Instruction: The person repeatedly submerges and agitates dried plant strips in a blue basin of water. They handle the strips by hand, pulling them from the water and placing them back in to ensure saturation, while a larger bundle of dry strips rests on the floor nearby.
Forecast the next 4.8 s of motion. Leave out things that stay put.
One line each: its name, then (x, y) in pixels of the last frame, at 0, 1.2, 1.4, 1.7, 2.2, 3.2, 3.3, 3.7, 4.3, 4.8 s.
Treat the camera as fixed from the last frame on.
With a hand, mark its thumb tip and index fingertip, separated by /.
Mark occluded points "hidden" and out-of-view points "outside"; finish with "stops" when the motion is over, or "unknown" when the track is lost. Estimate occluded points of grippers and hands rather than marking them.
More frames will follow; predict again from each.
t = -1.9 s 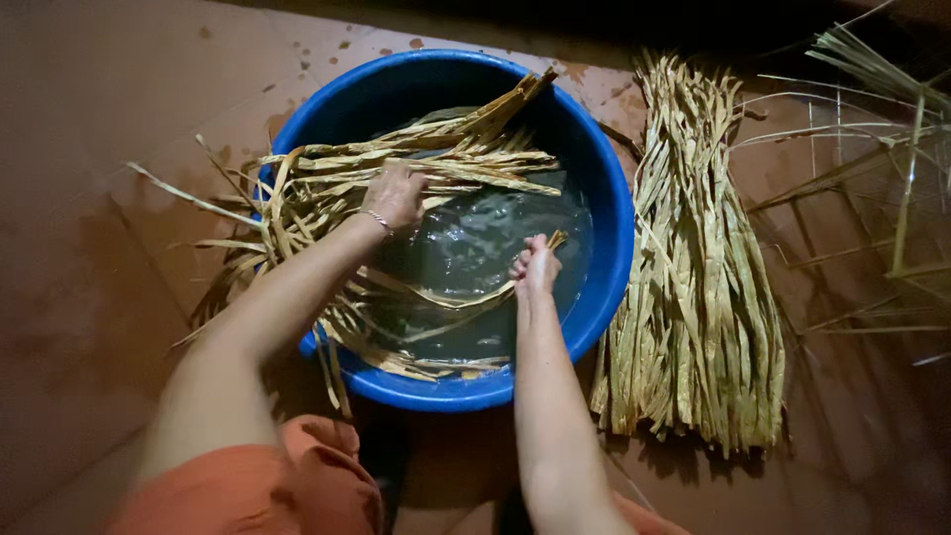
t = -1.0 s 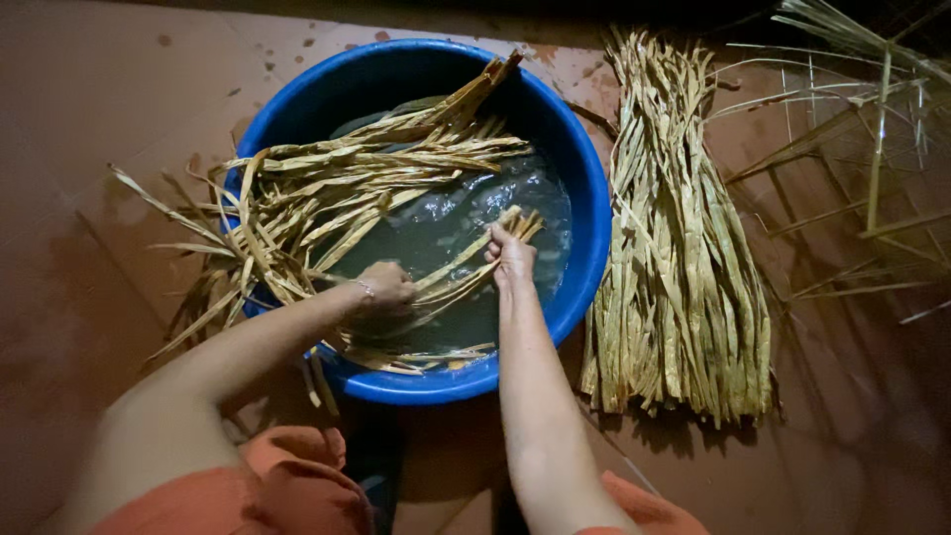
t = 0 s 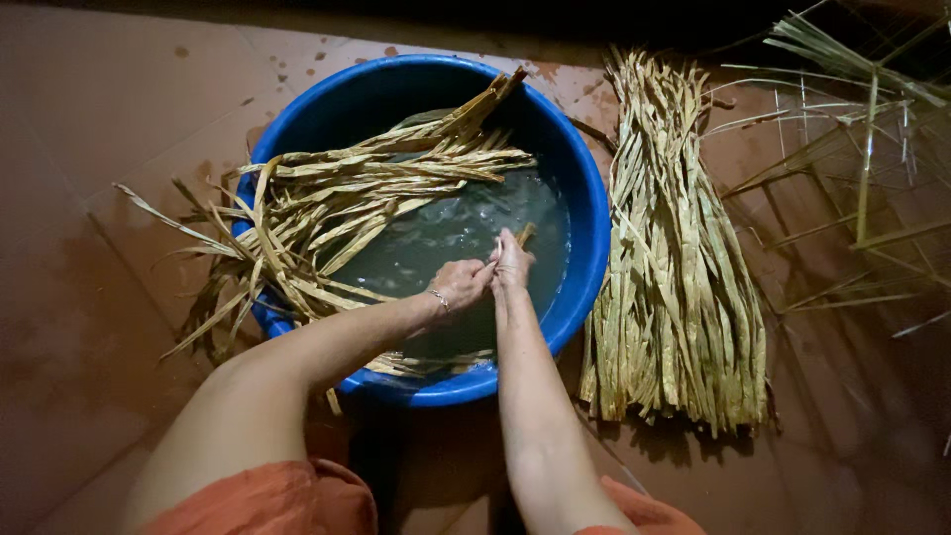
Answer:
handful of tan plant strips: (446, 305) (427, 304) (436, 301) (432, 304) (449, 298) (424, 292) (430, 292) stops
large loose bunch of wet plant strips: (357, 183) (357, 183) (357, 183) (357, 183) (357, 183) (357, 183) (357, 183) (386, 172) (359, 130) (343, 185)
left hand: (491, 267)/(482, 279) (433, 197)/(440, 180) (438, 174)/(442, 165) (468, 221)/(464, 222) (487, 264)/(483, 272) (385, 296)/(388, 294) (391, 283)/(400, 280) (440, 205)/(442, 179) (380, 132)/(390, 116) (441, 247)/(434, 231)
right hand: (506, 230)/(501, 241) (526, 226)/(521, 238) (517, 228)/(517, 238) (518, 225)/(513, 226) (505, 234)/(502, 236) (522, 236)/(521, 240) (521, 232)/(522, 239) (538, 230)/(524, 244) (542, 228)/(534, 233) (541, 240)/(544, 235)

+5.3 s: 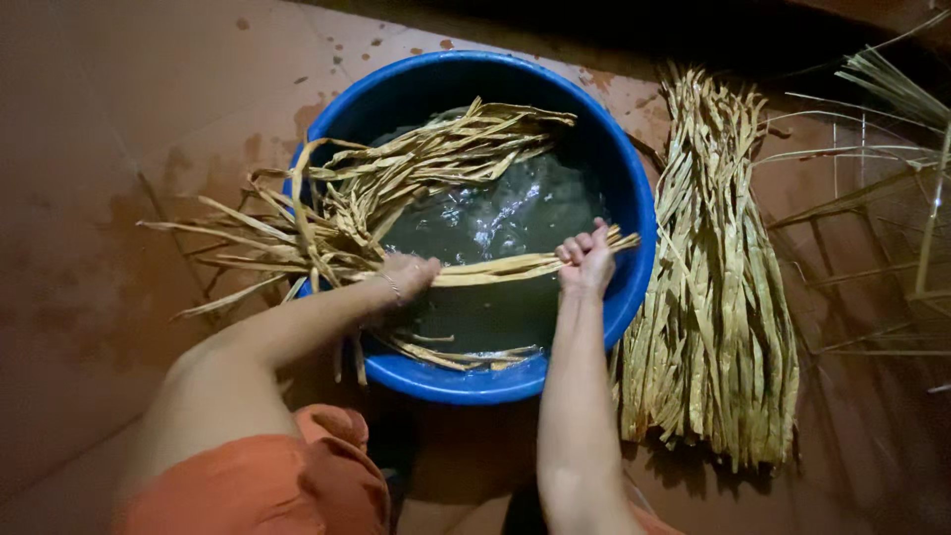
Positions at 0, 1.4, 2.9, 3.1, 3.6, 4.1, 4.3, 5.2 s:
handful of tan plant strips: (461, 273) (506, 259) (473, 241) (486, 241) (493, 234) (483, 242) (482, 238) (456, 253)
left hand: (429, 276)/(430, 273) (468, 278)/(464, 274) (433, 218)/(436, 193) (478, 258)/(494, 217) (472, 249)/(468, 242) (455, 254)/(452, 254) (469, 252)/(469, 247) (444, 255)/(430, 264)
right hand: (605, 224)/(597, 220) (707, 191)/(687, 190) (513, 265)/(504, 255) (498, 263)/(492, 258) (545, 227)/(550, 234) (543, 239)/(539, 208) (510, 256)/(488, 221) (498, 250)/(496, 246)

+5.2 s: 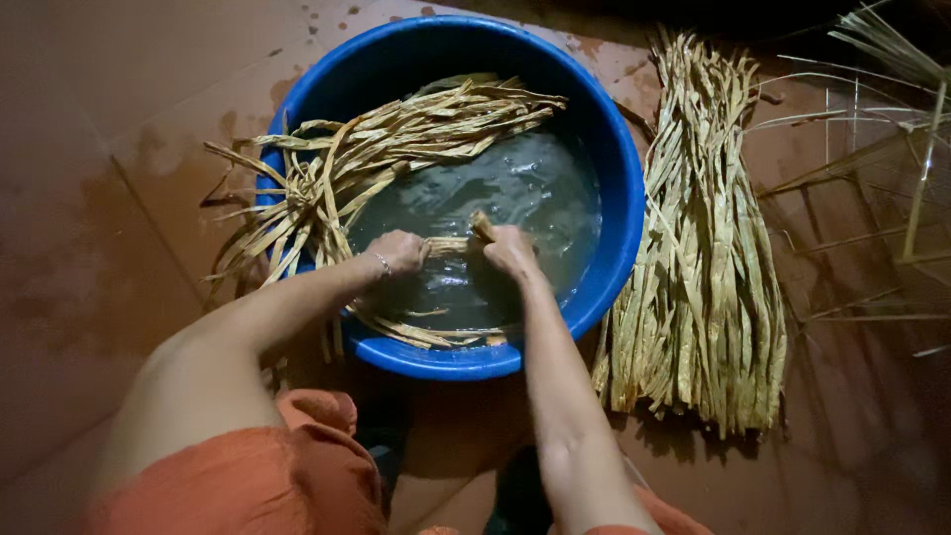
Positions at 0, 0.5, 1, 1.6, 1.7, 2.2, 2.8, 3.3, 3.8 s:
handful of tan plant strips: (443, 245) (436, 237) (421, 233) (456, 254) (460, 251) (478, 190) (452, 230) (447, 244) (431, 254)
left hand: (431, 248)/(417, 258) (415, 243)/(405, 246) (380, 231)/(375, 222) (465, 256)/(458, 246) (459, 252)/(455, 245) (438, 186)/(431, 192) (434, 237)/(453, 187) (499, 267)/(492, 247) (415, 252)/(414, 256)
right hand: (486, 242)/(483, 237) (495, 236)/(497, 229) (500, 231)/(504, 230) (469, 244)/(473, 244) (468, 243)/(471, 239) (568, 194)/(555, 195) (583, 200)/(560, 201) (595, 186)/(579, 198) (562, 187)/(552, 208)

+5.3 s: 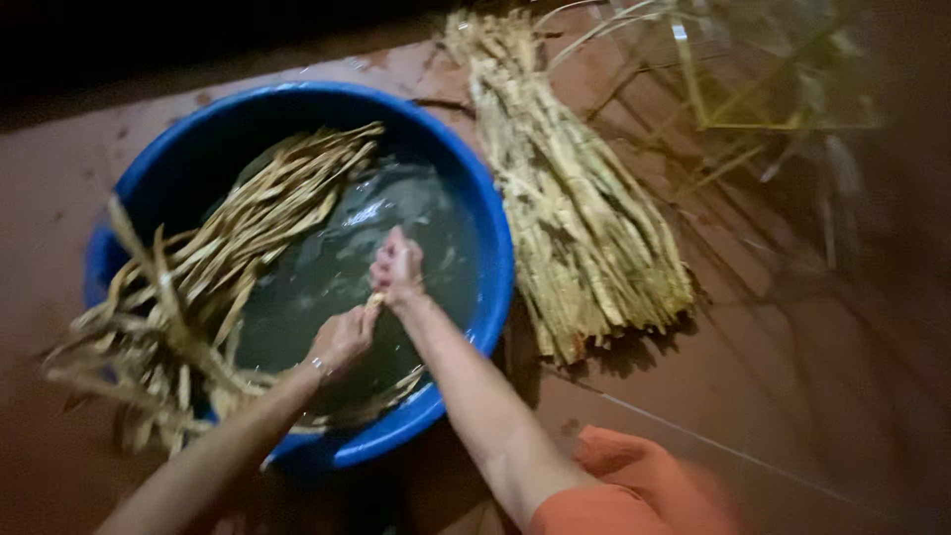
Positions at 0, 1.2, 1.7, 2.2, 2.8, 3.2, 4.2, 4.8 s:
handful of tan plant strips: (305, 364) (360, 351) (347, 335) (328, 278) (257, 322) (200, 282) (246, 224) (538, 47)
left hand: (374, 309)/(369, 321) (419, 309)/(415, 308) (405, 317)/(401, 306) (285, 314)/(283, 316) (218, 391)/(216, 390) (158, 351)/(158, 355) (215, 322)/(204, 314) (366, 35)/outside
right hand: (401, 227)/(391, 249) (381, 198)/(391, 190) (408, 299)/(381, 284) (427, 195)/(434, 195) (349, 258)/(351, 256) (332, 243)/(327, 238) (376, 229)/(363, 213) (556, 151)/(560, 131)

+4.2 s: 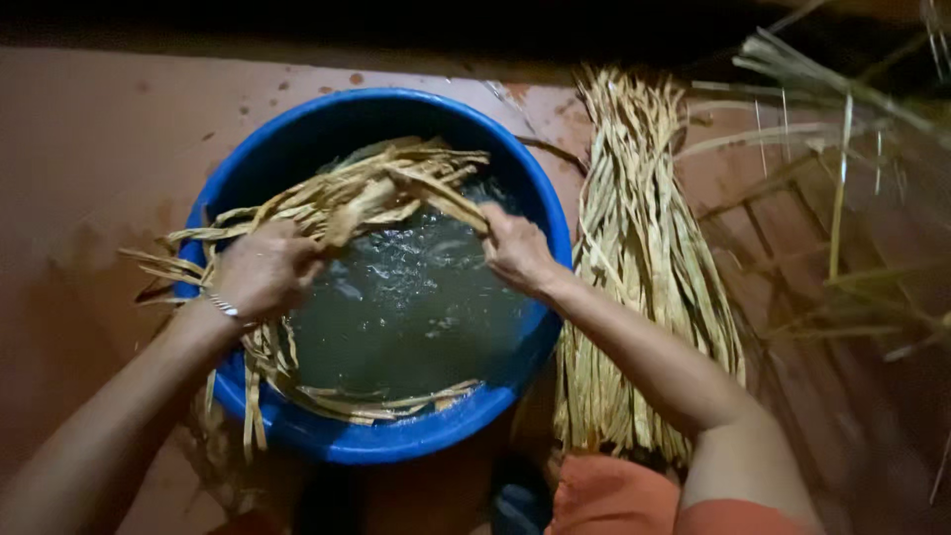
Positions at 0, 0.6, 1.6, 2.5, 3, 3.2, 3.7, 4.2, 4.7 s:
handful of tan plant strips: (379, 190) (735, 125) (726, 273) (729, 240) hidden hidden hidden hidden hidden
large loose bunch of wet plant strips: (319, 201) (319, 201) (319, 201) (319, 201) (319, 201) (319, 201) (318, 206) (300, 215) (314, 200)
left hand: (321, 267)/(313, 256) (578, 67)/(633, 26) (464, 323)/(475, 303) (456, 325)/(475, 307) (420, 307)/(421, 291) (370, 284)/(365, 270) (374, 261)/(374, 260) (380, 310)/(371, 299) (359, 231)/(359, 220)
right hand: (487, 235)/(481, 216) (696, 225)/(707, 206) (713, 354)/(742, 333) (734, 334)/(761, 294) (671, 270)/(682, 249) (569, 264)/(566, 240) (420, 259)/(424, 248) (473, 240)/(471, 239) (490, 251)/(490, 249)

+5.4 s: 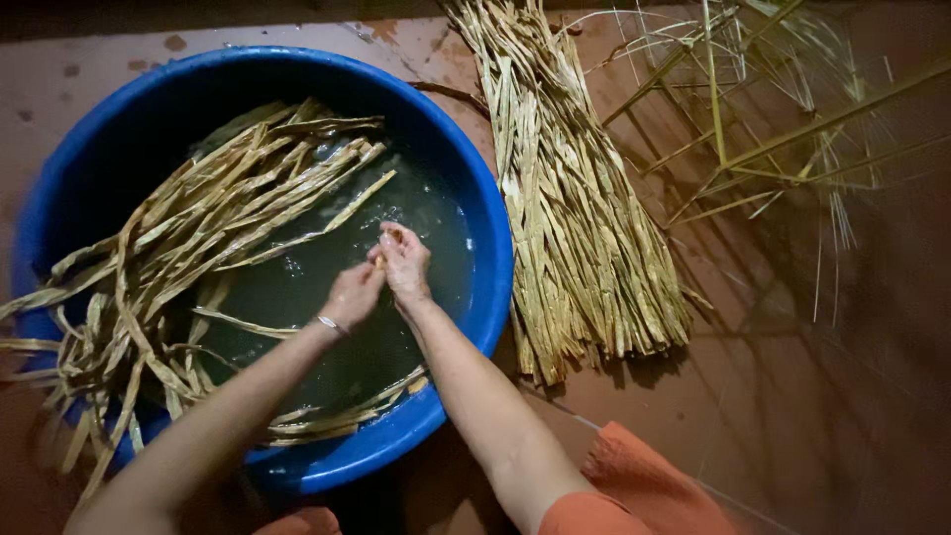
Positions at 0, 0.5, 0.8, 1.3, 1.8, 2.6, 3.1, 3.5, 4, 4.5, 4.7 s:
thin bunch of tan plant strips: (357, 290) (363, 290) (343, 273) (351, 315) (337, 327) (336, 337) (343, 333) (345, 335) (344, 281) (353, 295) (343, 306)
left hand: (378, 270)/(378, 276) (390, 270)/(389, 262) (365, 246)/(365, 257) (381, 293)/(375, 300) (327, 344)/(316, 346) (265, 321)/(264, 328) (359, 248)/(356, 253) (363, 248)/(367, 262) (376, 250)/(374, 259) (365, 287)/(352, 293) (348, 303)/(338, 306)
right hand: (382, 236)/(381, 227) (395, 227)/(384, 242) (374, 232)/(354, 236) (401, 236)/(402, 233) (441, 220)/(435, 223) (397, 238)/(399, 224) (391, 219)/(391, 223) (363, 236)/(364, 232) (384, 221)/(380, 233) (434, 213)/(424, 225) (438, 211)/(427, 223)

